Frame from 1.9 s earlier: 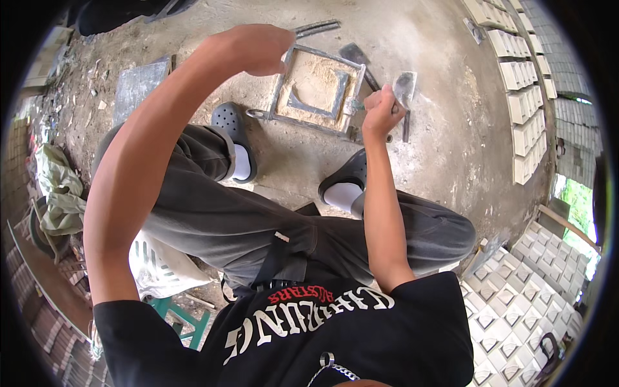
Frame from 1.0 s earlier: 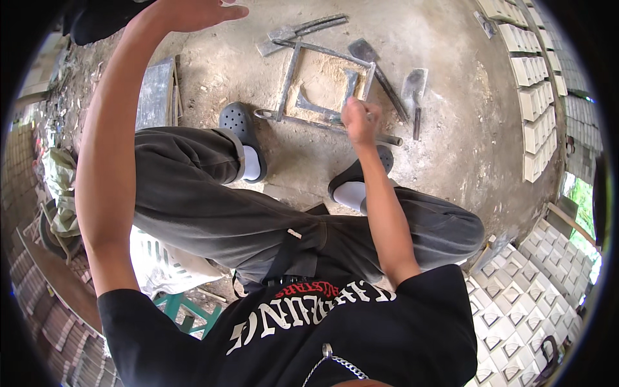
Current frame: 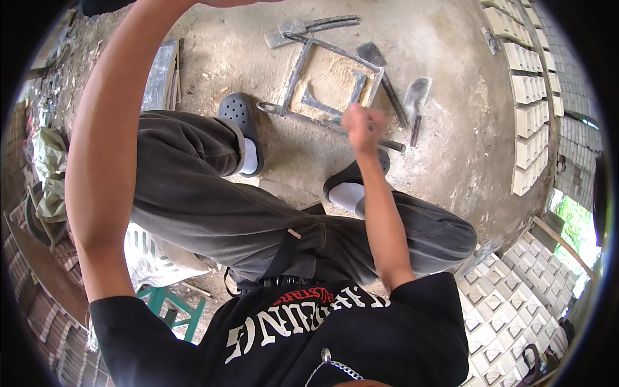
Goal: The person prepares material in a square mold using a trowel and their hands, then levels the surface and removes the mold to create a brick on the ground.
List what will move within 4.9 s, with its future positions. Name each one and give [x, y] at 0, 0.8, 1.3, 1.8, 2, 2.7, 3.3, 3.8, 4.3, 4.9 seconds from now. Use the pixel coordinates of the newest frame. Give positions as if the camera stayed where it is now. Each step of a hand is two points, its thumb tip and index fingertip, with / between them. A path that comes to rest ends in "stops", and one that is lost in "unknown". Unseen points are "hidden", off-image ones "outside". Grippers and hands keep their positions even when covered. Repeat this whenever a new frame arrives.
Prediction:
green-handled hammer: [365, 122] [341, 109] [335, 98] [319, 99] [329, 99] [321, 99] [314, 103] [310, 96] [314, 103] [320, 90]
left hand: outside outside outside outside stops
right hand: [351, 106]/[352, 128] [330, 90]/[335, 115] [322, 75]/[323, 102] [314, 78]/[312, 104] [318, 78]/[317, 105] [307, 81]/[313, 107] [305, 81]/[308, 107] [327, 72]/[320, 93] [318, 84]/[318, 106] [340, 69]/[332, 94]

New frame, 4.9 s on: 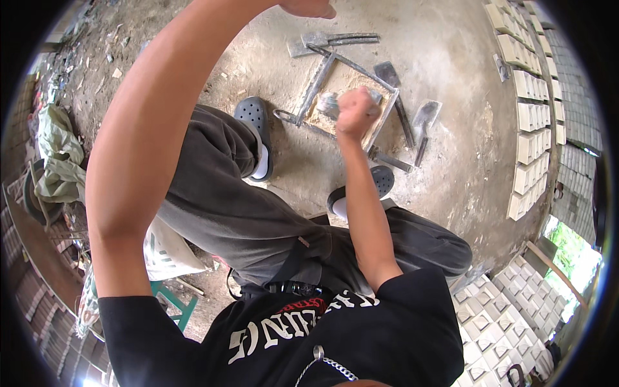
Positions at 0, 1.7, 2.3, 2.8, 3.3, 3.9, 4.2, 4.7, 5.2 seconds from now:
green-handled hammer: [340, 107] [334, 105] [344, 101] [339, 93] [412, 132] [385, 139] [382, 139] [372, 138] [371, 136]
left hand: [330, 11]/outside [320, 5]/outside [323, 10]/outside [321, 20]/[321, 0] [335, 134]/[327, 96] [332, 159]/[336, 123] [328, 157]/[334, 120] [332, 141]/[298, 106] [341, 146]/[296, 123]
right hand: [361, 89]/[351, 112] [323, 80]/[322, 104] [358, 81]/[351, 103] [337, 71]/[335, 95] [440, 120]/[425, 137] [409, 122]/[397, 136] [418, 123]/[403, 139] [373, 122]/[366, 140] [364, 120]/[360, 140]

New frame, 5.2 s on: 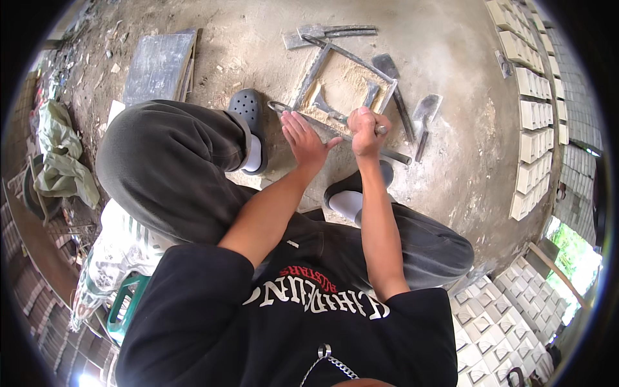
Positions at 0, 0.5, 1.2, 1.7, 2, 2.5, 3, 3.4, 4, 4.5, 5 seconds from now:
green-handled hammer: [368, 128] [385, 133] [365, 120] [351, 130] [347, 127] [344, 112] [332, 107] [324, 105] [327, 104] [333, 102] [341, 107]
left hand: [340, 141]/[293, 117] [340, 137]/[294, 99] [276, 118]/[299, 122] [287, 111]/[330, 109] [280, 107]/[322, 107] [270, 106]/[307, 116] [270, 99]/[309, 115] [267, 96]/[304, 110] [268, 92]/[293, 110] [277, 67]/[285, 83] [282, 76]/[296, 94]
right hand: [360, 111]/[357, 132] [381, 111]/[377, 133] [359, 101]/[360, 124] [357, 109]/[358, 131] [355, 101]/[354, 124] [345, 87]/[343, 110] [334, 89]/[333, 111] [329, 83]/[331, 105] [336, 76]/[334, 99] [359, 78]/[347, 101] [360, 85]/[350, 110]

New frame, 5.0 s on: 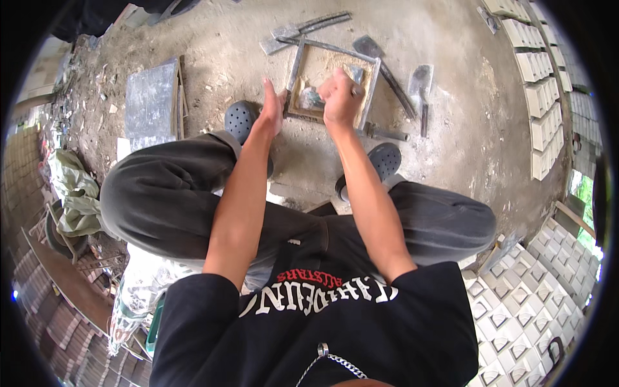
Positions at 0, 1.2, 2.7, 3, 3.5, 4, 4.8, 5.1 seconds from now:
green-handled hammer: [323, 96] [388, 89] [399, 131] [382, 122] [380, 118] [387, 113] [375, 118] [385, 98]
left hand: [265, 79]/[286, 93] [328, 105]/[308, 78] [329, 139]/[322, 101] [346, 142]/[330, 101] [346, 142]/[331, 101] unknown
right hand: [337, 70]/[333, 96] [433, 81]/[421, 105] [421, 116]/[410, 138] [399, 104]/[390, 124] [405, 103]/[394, 122] [405, 99]/[396, 116] [388, 95]/[380, 114] [405, 79]/[395, 101]

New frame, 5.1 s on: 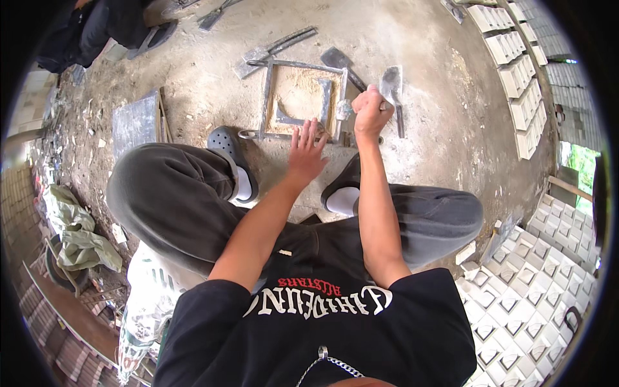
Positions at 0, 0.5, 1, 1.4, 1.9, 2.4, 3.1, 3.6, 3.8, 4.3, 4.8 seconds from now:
green-handled hammer: [355, 108] [355, 80] [346, 61] [354, 64] [344, 55] [351, 56] [342, 47] [323, 59] [322, 59] [328, 65] [423, 119]
left hand: [328, 159]/[327, 135] [321, 148]/[290, 115] [301, 137]/[253, 115] [298, 142]/[255, 116] [299, 143]/[256, 117] [300, 145]/[258, 119] [297, 144]/[254, 119] [299, 145]/[257, 118] [300, 144]/[256, 118] [298, 136]/[255, 113] [321, 117]/[308, 80]
right hand: [371, 86]/[365, 109] [364, 60]/[364, 81] [352, 41]/[349, 62] [359, 45]/[359, 67] [348, 38]/[356, 58] [340, 43]/[350, 64] [335, 31]/[339, 55] [334, 43]/[328, 68] [336, 41]/[328, 66] [339, 36]/[336, 57] [445, 115]/[431, 109]

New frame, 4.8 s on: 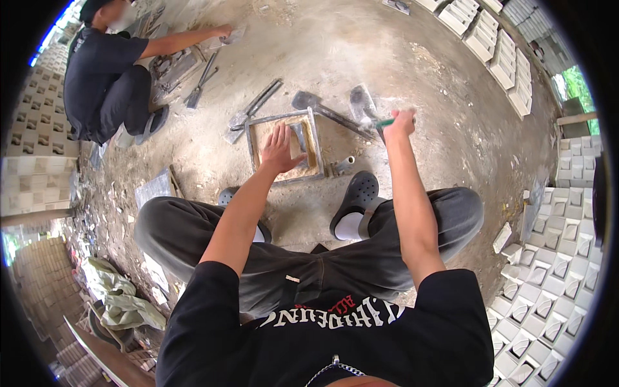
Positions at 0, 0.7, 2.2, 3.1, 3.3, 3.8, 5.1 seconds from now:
green-handled hammer: [383, 124] [364, 150] [359, 153] [359, 153] [359, 153] hidden hidden
square-bladed trowel: [366, 107] [366, 107] [362, 110] [360, 97] [383, 55] hidden outside
left hand: [306, 157]/[285, 129] [279, 150]/[250, 134] [300, 174]/[279, 149] [298, 199]/[282, 170] [288, 153]/[269, 144] outside outside/[291, 14]
right hand: [415, 110]/[401, 111] [387, 153]/[383, 153] [379, 135]/[383, 139] [378, 130]/[385, 128] [395, 110]/[403, 114] [497, 33]/[501, 52] outside

